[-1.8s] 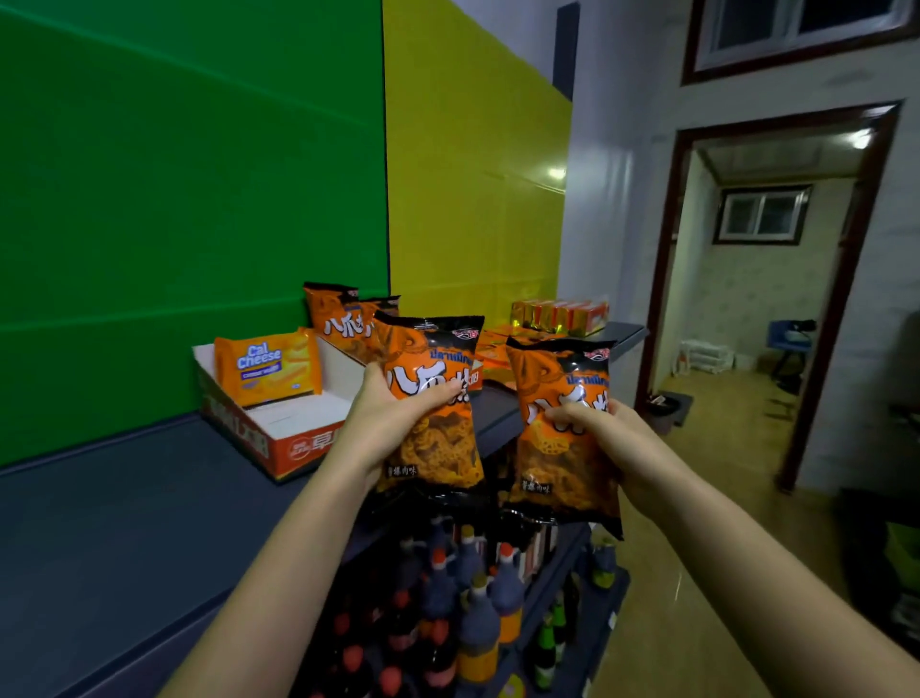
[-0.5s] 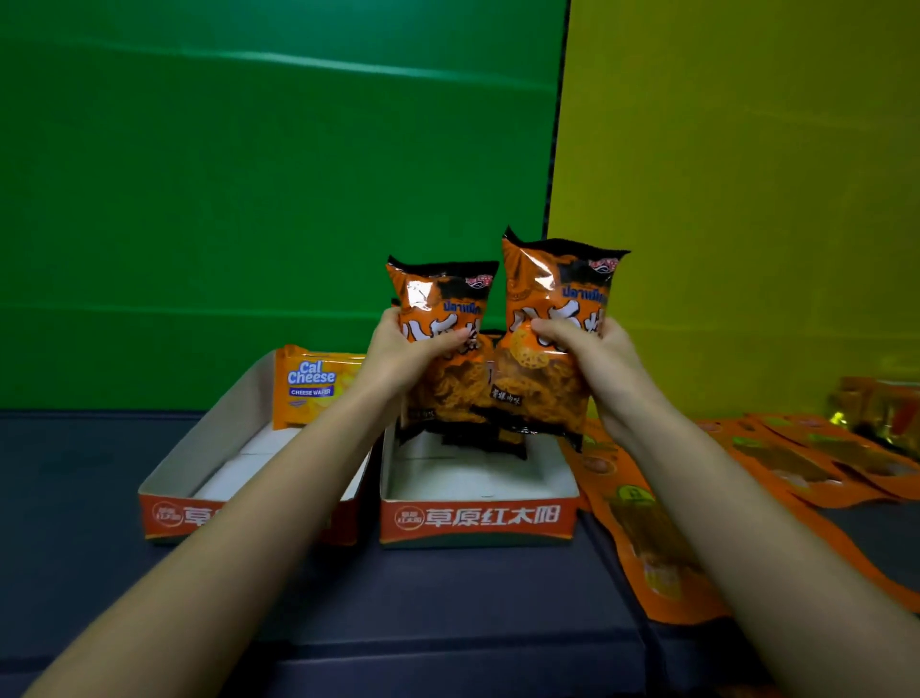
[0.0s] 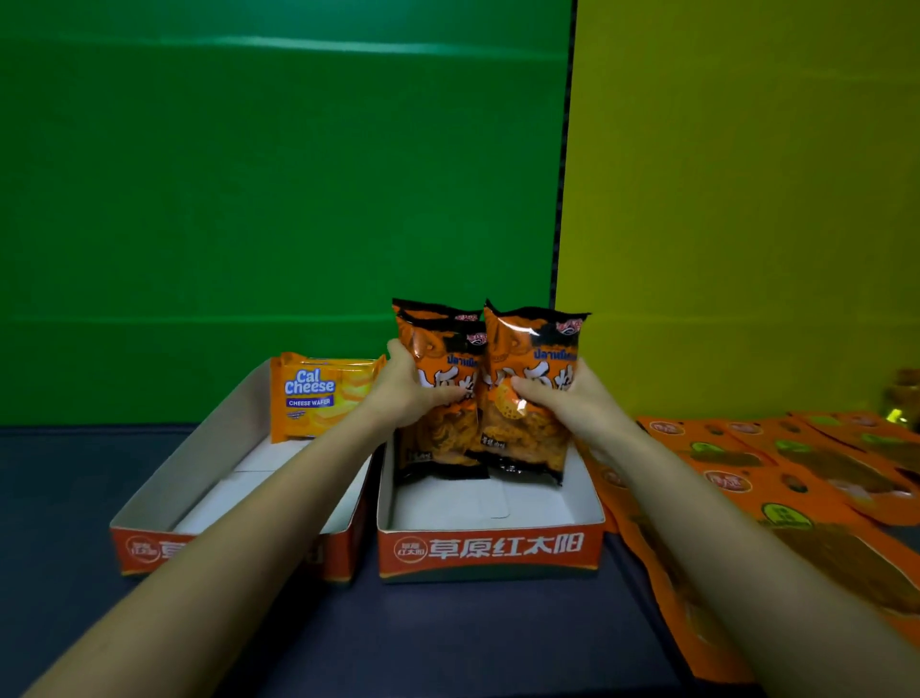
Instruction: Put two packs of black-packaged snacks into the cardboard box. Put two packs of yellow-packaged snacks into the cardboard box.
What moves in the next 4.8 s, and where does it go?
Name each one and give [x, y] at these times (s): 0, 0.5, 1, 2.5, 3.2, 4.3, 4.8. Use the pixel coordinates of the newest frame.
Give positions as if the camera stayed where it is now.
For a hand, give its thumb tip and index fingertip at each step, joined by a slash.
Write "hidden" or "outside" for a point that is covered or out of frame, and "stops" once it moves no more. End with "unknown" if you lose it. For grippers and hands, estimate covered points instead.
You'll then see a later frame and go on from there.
black and orange snack bag: [440, 399] [433, 397] [420, 375] stops
black and orange snack bag: [528, 391] [510, 401] [498, 432] hidden hidden hidden hidden
left hand: [463, 390]/[418, 351] [458, 403]/[407, 358] [385, 365]/[363, 348] unknown
right hand: [504, 384]/[526, 360] [492, 393]/[558, 338] [454, 365]/[448, 324] outside outside outside outside

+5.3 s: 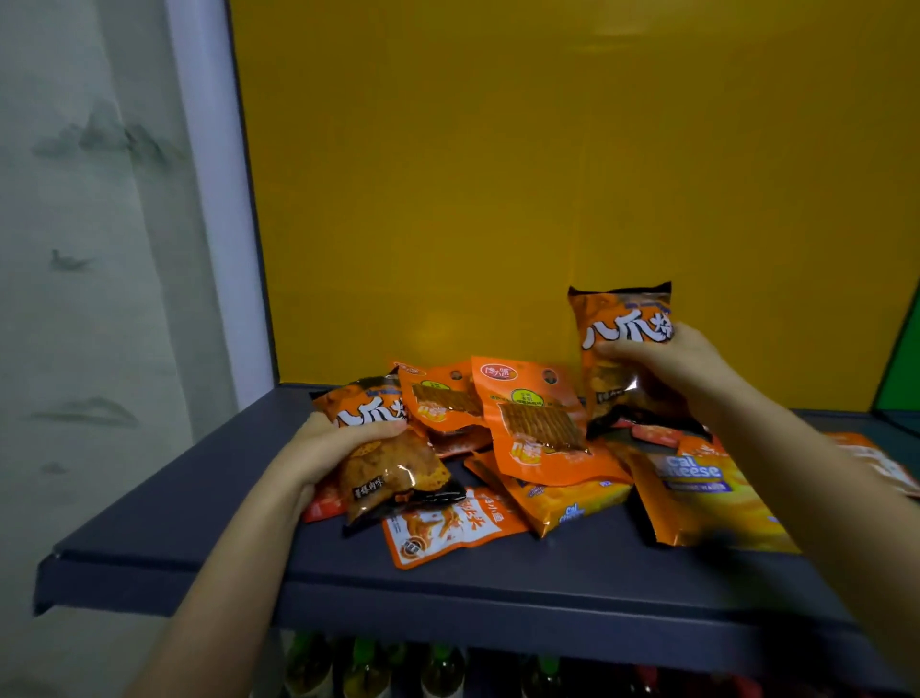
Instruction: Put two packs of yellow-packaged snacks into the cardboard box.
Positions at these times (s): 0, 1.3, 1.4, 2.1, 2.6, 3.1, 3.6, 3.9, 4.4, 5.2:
black and orange snack bag: [382, 450] outside outside outside outside outside outside outside outside outside
black and orange snack bag: [631, 357] outside outside hidden hidden outside outside outside outside outside
left hand: [405, 430]/[387, 420] outside outside outside outside outside outside outside outside outside
right hand: [594, 346]/[616, 338] outside outside unknown

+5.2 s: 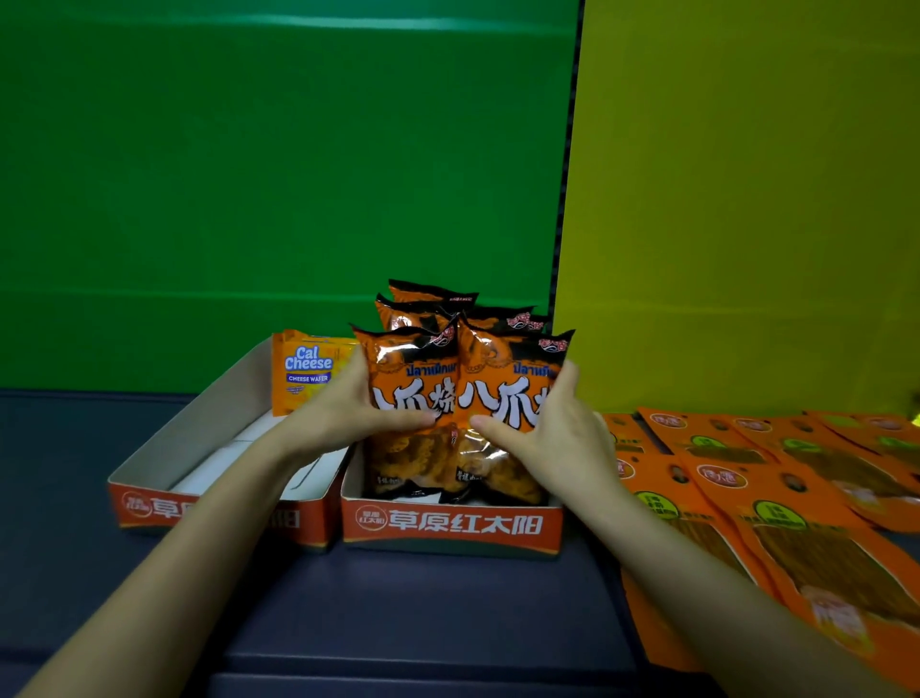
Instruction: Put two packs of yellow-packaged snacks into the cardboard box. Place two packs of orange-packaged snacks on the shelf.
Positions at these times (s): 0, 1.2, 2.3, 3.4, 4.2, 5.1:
black and orange snack bag: [411, 410] [408, 374] stops
black and orange snack bag: [507, 410] [462, 394] stops
left hand: [433, 417]/[407, 344] outside outside outside outside outside
right hand: [467, 411]/[559, 350] outside outside outside outside outside

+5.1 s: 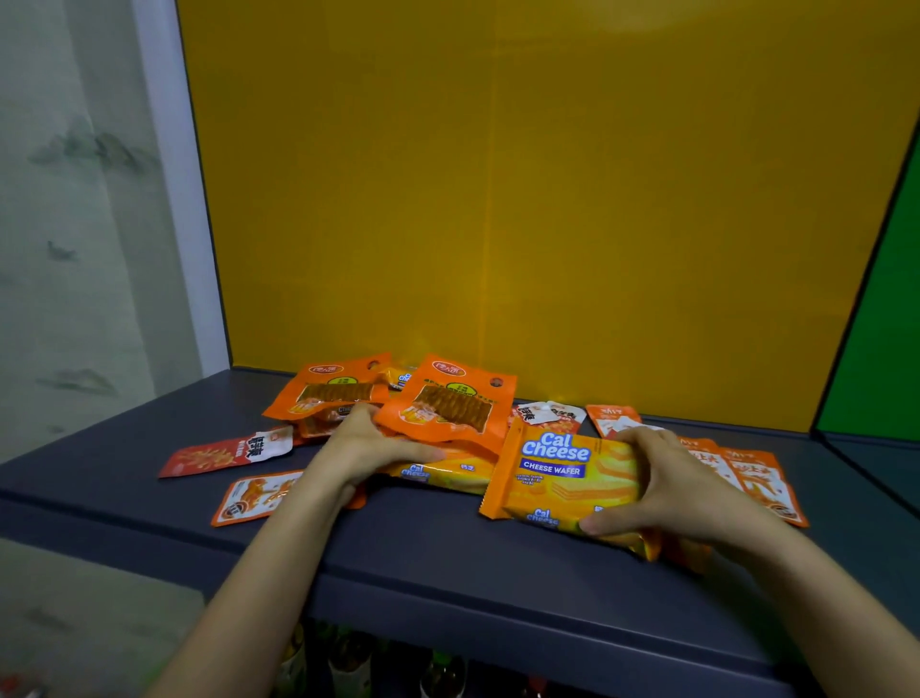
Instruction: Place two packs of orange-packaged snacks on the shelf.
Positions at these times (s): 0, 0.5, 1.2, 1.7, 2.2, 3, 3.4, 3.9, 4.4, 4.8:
yellow Cal Cheese wafer pack: [436, 463] [396, 462] [520, 506] hidden hidden hidden outside outside outside outside
yellow Cal Cheese wafer pack: [572, 486] [597, 487] [902, 583] hidden hidden outside outside outside outside outside
left hand: [447, 454]/[395, 411] [377, 446]/[377, 440] [484, 466]/[492, 441] outside unknown
right hand: [578, 521]/[603, 428] [616, 468]/[636, 426] outside unknown

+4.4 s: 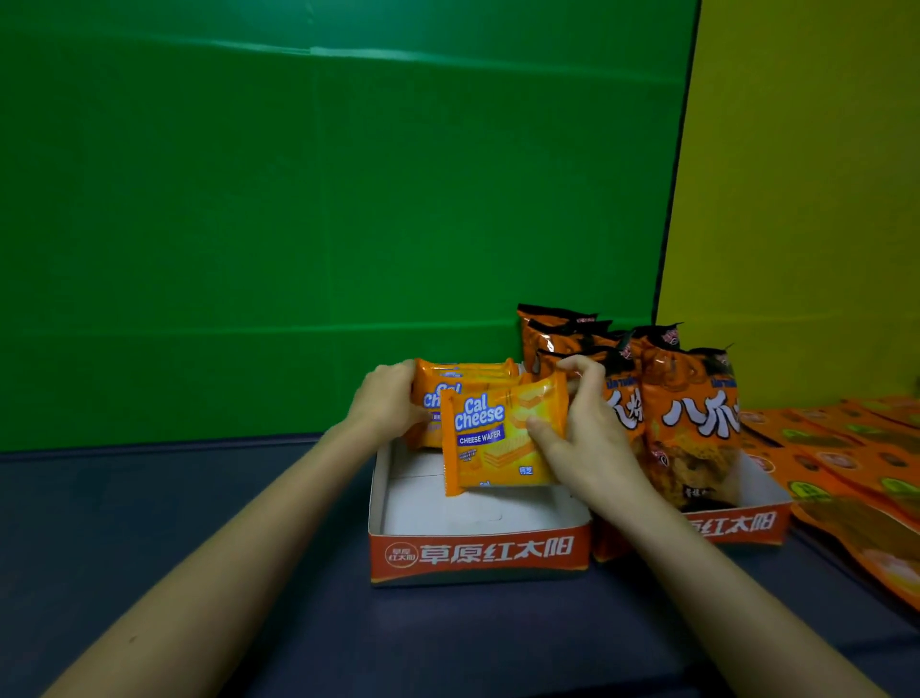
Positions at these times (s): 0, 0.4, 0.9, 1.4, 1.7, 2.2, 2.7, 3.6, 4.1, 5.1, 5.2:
yellow Cal Cheese wafer pack: [503, 433] [477, 436] [470, 432] [462, 431] [473, 424] stops
left hand: [429, 406]/[412, 387] [420, 375]/[406, 384] [375, 376]/[373, 379] [348, 397]/[341, 394] [263, 439]/[255, 438] outside unknown
right hand: [528, 411]/[553, 359] [500, 421]/[516, 371] [503, 419]/[510, 372] [501, 421]/[501, 382] [370, 417]/[367, 388] outside outside outside outside outside outside

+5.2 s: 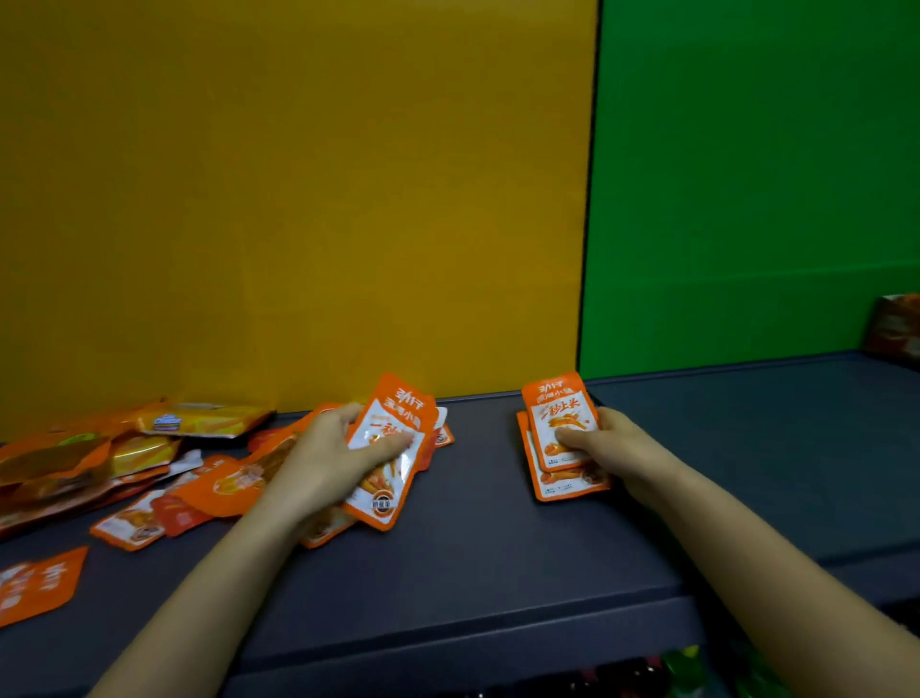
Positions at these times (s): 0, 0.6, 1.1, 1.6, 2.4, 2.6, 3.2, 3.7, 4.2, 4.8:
small orange and white sachet: [385, 450] [769, 430] outside [904, 360] [837, 348] [843, 349] [871, 353] [862, 372] [898, 367] outside
small orange and white sachet: [562, 420] outside outside [919, 357] [885, 369] [879, 370] [899, 383] [899, 383] hidden hidden
small orange and white sachet: [563, 476] outside outside outside [874, 353] [881, 353] [898, 346] [897, 365] outside outside
left hand: [414, 434]/[401, 431] [774, 410]/[775, 405] outside outside/[913, 358] [836, 359]/[803, 352] [840, 361]/[807, 353] [806, 348]/[819, 351] [794, 361]/[769, 365] [815, 353]/[787, 354] [834, 464]/[762, 480]
right hand: [554, 433]/[560, 429] outside outside [907, 364]/[889, 365] [893, 364]/[880, 351] [889, 363]/[875, 355] [867, 345]/[865, 350] [871, 356]/[876, 365] [881, 353]/[868, 353] [887, 440]/[843, 433]

